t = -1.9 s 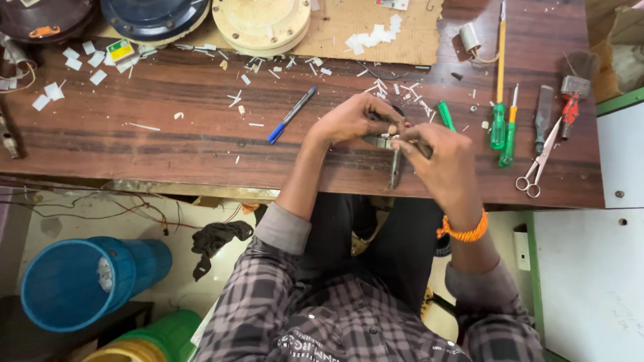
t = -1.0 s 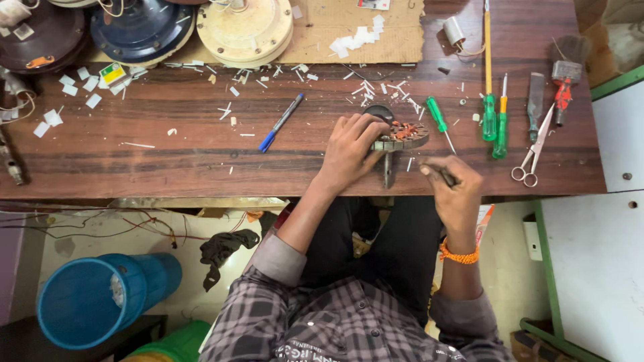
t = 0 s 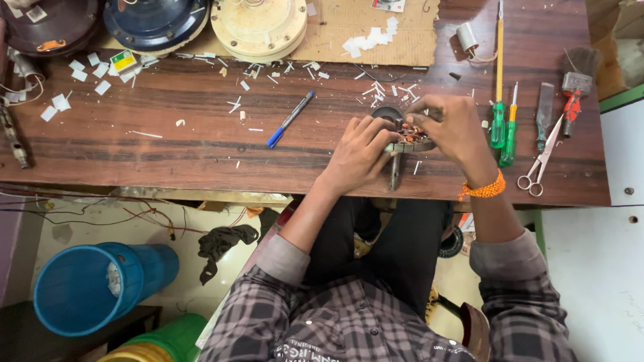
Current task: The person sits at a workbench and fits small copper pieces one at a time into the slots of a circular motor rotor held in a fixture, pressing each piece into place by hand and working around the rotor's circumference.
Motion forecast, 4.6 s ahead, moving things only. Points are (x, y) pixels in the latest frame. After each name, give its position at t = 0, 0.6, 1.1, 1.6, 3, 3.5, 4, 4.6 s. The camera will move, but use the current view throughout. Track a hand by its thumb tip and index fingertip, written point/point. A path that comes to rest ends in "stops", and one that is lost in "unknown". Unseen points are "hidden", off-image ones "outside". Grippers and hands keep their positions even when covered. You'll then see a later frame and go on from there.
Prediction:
thin dark metal hand tool: (431, 114) (432, 103) (412, 172) (450, 180) (431, 131) (401, 179) (459, 173) (445, 123)
left hand: (394, 153)/(394, 137) (408, 123)/(412, 108) (394, 138)/(402, 132) (407, 158)/(410, 133) (393, 135)/(402, 124) (388, 133)/(397, 123) (399, 150)/(409, 128) (396, 155)/(404, 133)
right hand: (412, 116)/(411, 109) (410, 100)/(419, 92) (396, 169)/(401, 163) (432, 174)/(437, 173) (410, 132)/(414, 124) (389, 174)/(391, 170) (444, 165)/(448, 160) (424, 118)/(427, 112)

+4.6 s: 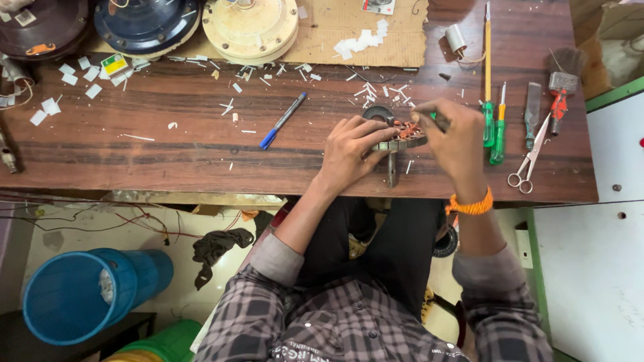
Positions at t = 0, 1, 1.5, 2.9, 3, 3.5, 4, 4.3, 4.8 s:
thin dark metal hand tool: (435, 120) (401, 150) (396, 179) (415, 102) (416, 101) (413, 153) (401, 176) (416, 176) (432, 163)
left hand: (388, 151)/(395, 130) (383, 134)/(391, 124) (391, 131)/(396, 122) (392, 124)/(385, 99) (396, 123)/(391, 87) (380, 132)/(388, 125) (394, 166)/(389, 126) (383, 148)/(399, 124) (378, 143)/(377, 128)
right hand: (415, 114)/(418, 109) (380, 146)/(389, 136) (386, 174)/(389, 173) (395, 107)/(403, 100) (396, 105)/(406, 96) (395, 151)/(399, 142) (391, 169)/(397, 168) (405, 171)/(407, 167) (413, 154)/(417, 149)

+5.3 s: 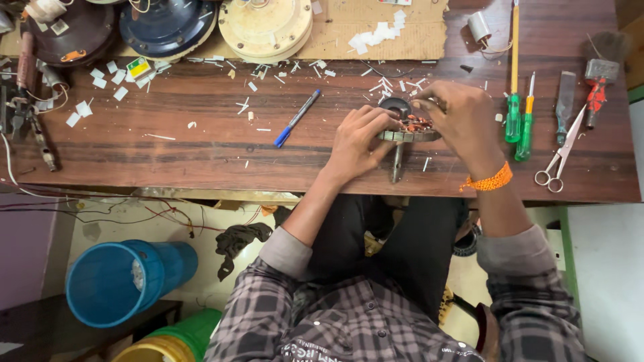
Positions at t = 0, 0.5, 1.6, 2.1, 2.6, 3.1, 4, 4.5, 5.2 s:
thin dark metal hand tool: (436, 103) (439, 99) (451, 174) (446, 133) (455, 128) (437, 98) (408, 173) (462, 166) (449, 148)
left hand: (397, 143)/(397, 127) (412, 118)/(419, 104) (398, 147)/(405, 125) (399, 145)/(403, 127) (401, 147)/(401, 129) (410, 147)/(401, 119) (402, 128)/(412, 116) (402, 147)/(404, 128) (403, 146)/(402, 128)
right hand: (417, 100)/(425, 94) (417, 97)/(429, 90) (435, 167)/(441, 165) (429, 124)/(428, 118) (435, 126)/(435, 119) (416, 100)/(421, 92) (396, 168)/(398, 164) (445, 160)/(452, 154) (424, 143)/(436, 138)

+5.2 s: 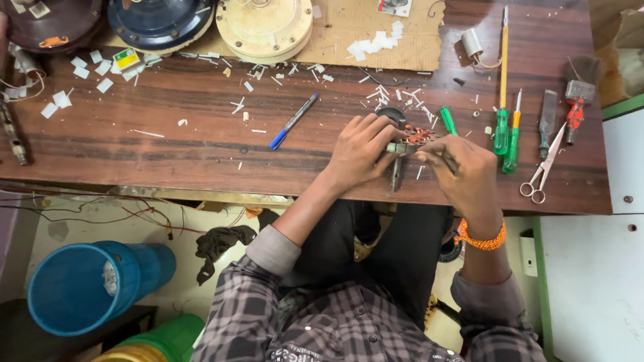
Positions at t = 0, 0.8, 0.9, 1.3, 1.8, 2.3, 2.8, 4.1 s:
thin dark metal hand tool: (443, 158) (439, 109) (437, 119) (412, 173) (433, 185) (436, 148) (430, 112) (396, 183)
left hand: (398, 154)/(398, 136) (414, 129)/(417, 113) (406, 131)/(413, 124) (395, 134)/(404, 126) (397, 154)/(404, 132) (396, 152)/(401, 133) (402, 153)/(402, 119) (392, 134)/(401, 127)
right hand: (419, 151)/(431, 147) (413, 108)/(433, 105) (413, 119)/(429, 117) (398, 167)/(400, 163) (417, 176)/(422, 177) (419, 138)/(421, 129) (417, 110)/(419, 104) (386, 175)/(388, 173)

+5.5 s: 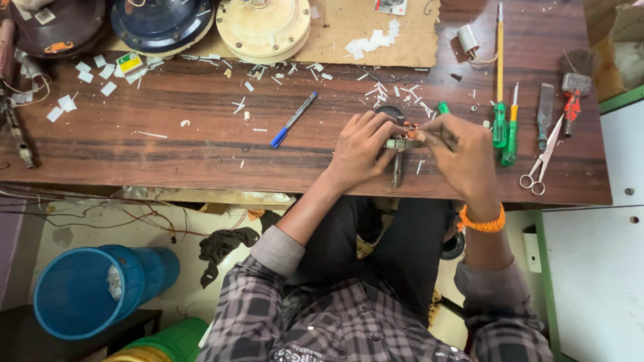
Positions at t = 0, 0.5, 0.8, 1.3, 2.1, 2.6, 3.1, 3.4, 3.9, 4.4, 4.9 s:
thin dark metal hand tool: (441, 137) (445, 138) (442, 111) (434, 97) (411, 180) (451, 168) (440, 151) (441, 144) (429, 108) (418, 146) (403, 179)
left hand: (396, 150)/(398, 132) (397, 150)/(398, 133) (397, 147)/(397, 131) (412, 121)/(402, 100) (400, 163)/(409, 122) (390, 152)/(402, 130) (391, 151)/(398, 132) (392, 151)/(395, 132) (404, 136)/(389, 125) (395, 134)/(401, 129) (395, 143)/(398, 127)
right hand: (420, 135)/(424, 130) (424, 135)/(428, 131) (422, 108)/(430, 106) (416, 94)/(425, 89) (401, 174)/(406, 173) (433, 160)/(435, 154) (419, 145)/(423, 140) (423, 139)/(426, 133) (408, 108)/(417, 102) (396, 143)/(403, 133) (392, 176)/(395, 173)

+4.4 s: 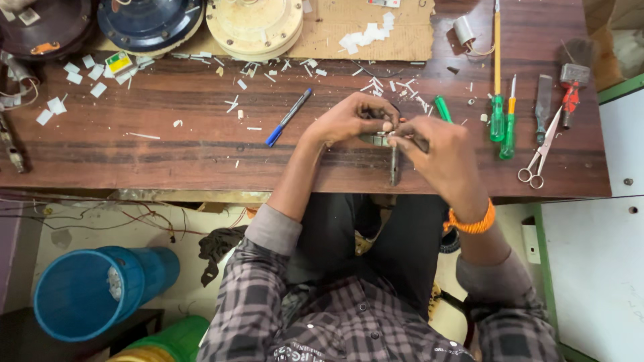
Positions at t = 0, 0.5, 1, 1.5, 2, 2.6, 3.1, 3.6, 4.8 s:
round motor rotor with copper windings and shaft: (394, 138) (402, 134) (400, 136) (397, 137) (398, 137) (399, 137) (400, 136) (401, 133) (372, 129)
thin dark metal hand tool: (415, 142) (401, 176) (452, 169) (438, 134) (439, 138) (436, 116) (429, 103) (413, 159) (367, 171)
left hand: (392, 130)/(398, 125) (392, 139)/(395, 123) (390, 149)/(395, 129) (389, 148)/(394, 129) (389, 148)/(394, 129) (391, 148)/(393, 129) (405, 119)/(401, 104) (395, 130)/(403, 121) (361, 143)/(367, 122)
right hand: (393, 139)/(400, 130) (389, 173)/(393, 170) (433, 162)/(434, 159) (417, 130)/(416, 125) (416, 135)/(417, 128) (420, 113)/(424, 110) (408, 101)/(416, 93) (394, 155)/(403, 151) (356, 168)/(361, 163)

